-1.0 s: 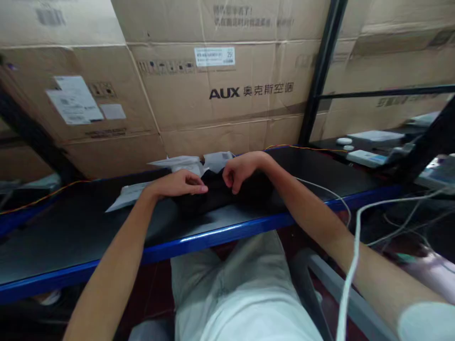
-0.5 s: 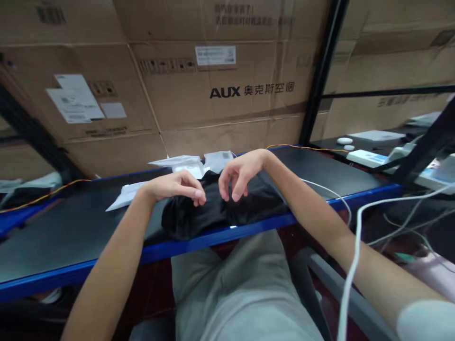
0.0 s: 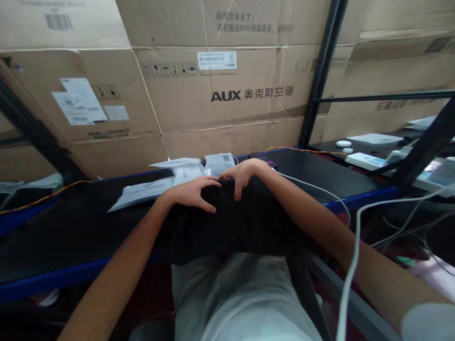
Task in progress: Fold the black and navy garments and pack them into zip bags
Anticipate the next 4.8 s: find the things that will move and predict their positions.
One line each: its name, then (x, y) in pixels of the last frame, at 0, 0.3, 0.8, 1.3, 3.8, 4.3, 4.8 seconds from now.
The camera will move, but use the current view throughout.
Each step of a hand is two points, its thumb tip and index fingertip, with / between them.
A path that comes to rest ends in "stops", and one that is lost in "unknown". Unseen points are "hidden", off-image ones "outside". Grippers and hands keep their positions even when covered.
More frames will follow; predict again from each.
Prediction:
black garment: (224, 218) (221, 219) (217, 221) (212, 208) (218, 204) stops
frosted zip bag: (141, 193) (141, 193) (141, 193) (141, 193) (158, 155) (185, 152) (201, 165)
left hand: (214, 211)/(221, 187) (210, 213)/(214, 190) (208, 202)/(206, 189) (193, 180)/(193, 173) (128, 139)/(133, 133) unknown
right hand: (236, 202)/(217, 183) (235, 200)/(221, 179) (233, 197)/(220, 180) (227, 185)/(220, 180) (204, 182)/(205, 180) (205, 162)/(208, 159) (208, 158)/(213, 153)

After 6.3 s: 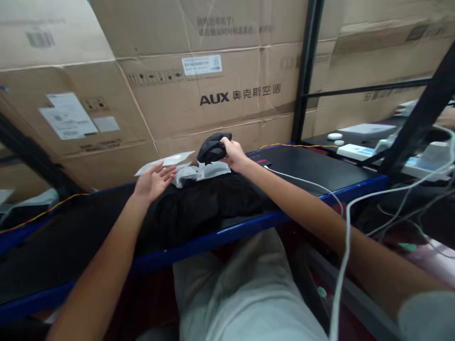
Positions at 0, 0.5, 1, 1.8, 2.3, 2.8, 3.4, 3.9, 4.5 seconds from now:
black garment: (213, 148) (201, 166) (190, 169) (202, 178) (208, 183) (191, 202) (199, 205) stops
frosted zip bag: (165, 163) (157, 175) stops
left hand: (165, 162)/(169, 162) (194, 172)/(192, 163) (180, 162)/(183, 160) (196, 171)/(192, 162) (203, 187)/(203, 185) (180, 179)/(183, 180) (185, 205)/(196, 191) (189, 200)/(193, 191) (178, 184)/(181, 184)
right hand: (218, 139)/(219, 142) (200, 155)/(198, 159) (199, 166)/(197, 164) (202, 164)/(198, 161) (206, 147)/(204, 156) (226, 180)/(211, 178) (234, 186)/(234, 182) (230, 190)/(225, 185) (229, 182)/(223, 181)

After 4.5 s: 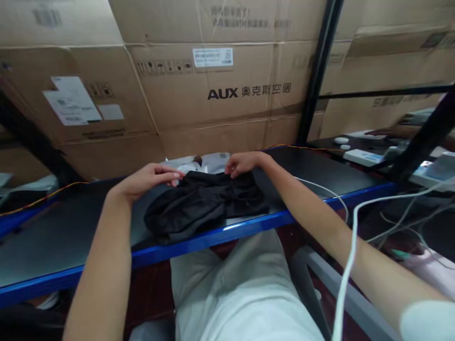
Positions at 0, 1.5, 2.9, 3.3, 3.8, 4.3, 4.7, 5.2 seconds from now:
black garment: (199, 201) (206, 201) (209, 201) (207, 208) stops
left hand: (184, 177)/(186, 178) (198, 201)/(198, 179) (168, 210)/(162, 211) (169, 248)/(174, 241) (175, 223)/(170, 200) unknown
right hand: (234, 179)/(227, 178) (231, 165)/(225, 162) (259, 182)/(253, 179) (266, 200)/(258, 196) (236, 219)/(219, 194) (218, 187)/(216, 177) (213, 192)/(209, 177) (212, 188)/(212, 180)

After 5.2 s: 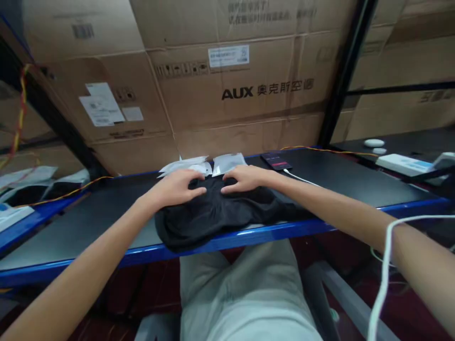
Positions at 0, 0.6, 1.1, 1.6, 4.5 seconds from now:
frosted zip bag: (200, 169) (204, 168) (184, 173) (196, 167) (181, 165)
left hand: (205, 192)/(206, 182) (204, 174)/(208, 167) (210, 173)/(213, 172) (197, 170)/(199, 167) (204, 171)/(200, 166)
right hand: (221, 191)/(222, 182) (233, 162)/(231, 150) (229, 174)/(223, 149) (244, 162)/(243, 147) unknown

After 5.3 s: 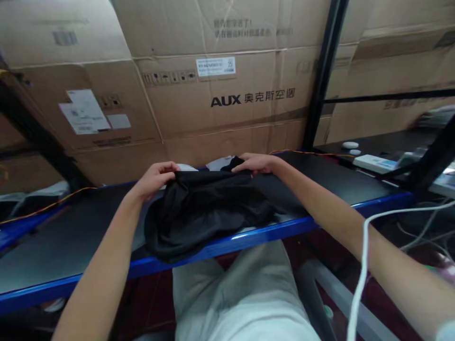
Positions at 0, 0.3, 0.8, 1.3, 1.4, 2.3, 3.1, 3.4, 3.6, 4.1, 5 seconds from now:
black garment: (203, 194) (206, 204) (205, 207) (213, 209) (213, 208) (213, 219) stops
navy garment: hidden hidden hidden hidden hidden hidden hidden (221, 167) (231, 144) (252, 117) (222, 170)
frosted zip bag: (219, 164) (219, 164) (219, 164) (219, 164) (219, 164) (224, 167) (205, 180) (203, 183) (196, 172) (208, 175) (182, 170)
left hand: (181, 175)/(180, 175) (192, 183)/(191, 180) (176, 182)/(185, 167) (190, 224)/(196, 214) (191, 216)/(192, 214) (196, 187)/(195, 188) (190, 166)/(204, 172) (191, 169)/(201, 172) (182, 164)/(189, 163) (196, 170)/(196, 174) unknown
right hand: (231, 175)/(234, 172) (238, 178)/(234, 170) (238, 192)/(231, 187) (239, 192)/(234, 187) (239, 187)/(236, 186) (234, 165)/(236, 163) (217, 189)/(205, 177) (223, 174)/(214, 168) (240, 144)/(237, 139) (262, 117)/(252, 122) (226, 166)/(219, 164)

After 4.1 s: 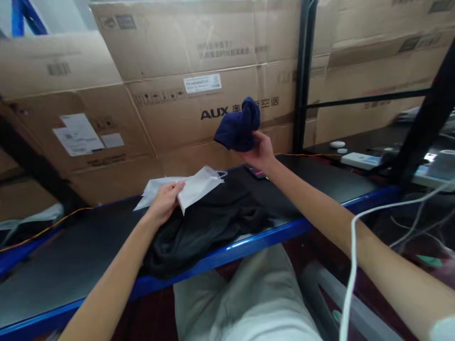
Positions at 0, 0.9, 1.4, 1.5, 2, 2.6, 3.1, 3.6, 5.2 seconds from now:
navy garment: (238, 128) (214, 180) (213, 185) (211, 184) (183, 182) (199, 193) (197, 196) (193, 191) (203, 212)
frosted zip bag: (200, 187) (173, 183) (158, 182) stops
right hand: (247, 127)/(239, 132) (218, 176)/(211, 174) (211, 172)/(211, 178) (211, 173)/(210, 176) (233, 191)/(229, 189) (229, 188)/(228, 186) (227, 188)/(221, 180) (214, 188)/(207, 171) (227, 194)/(224, 187)

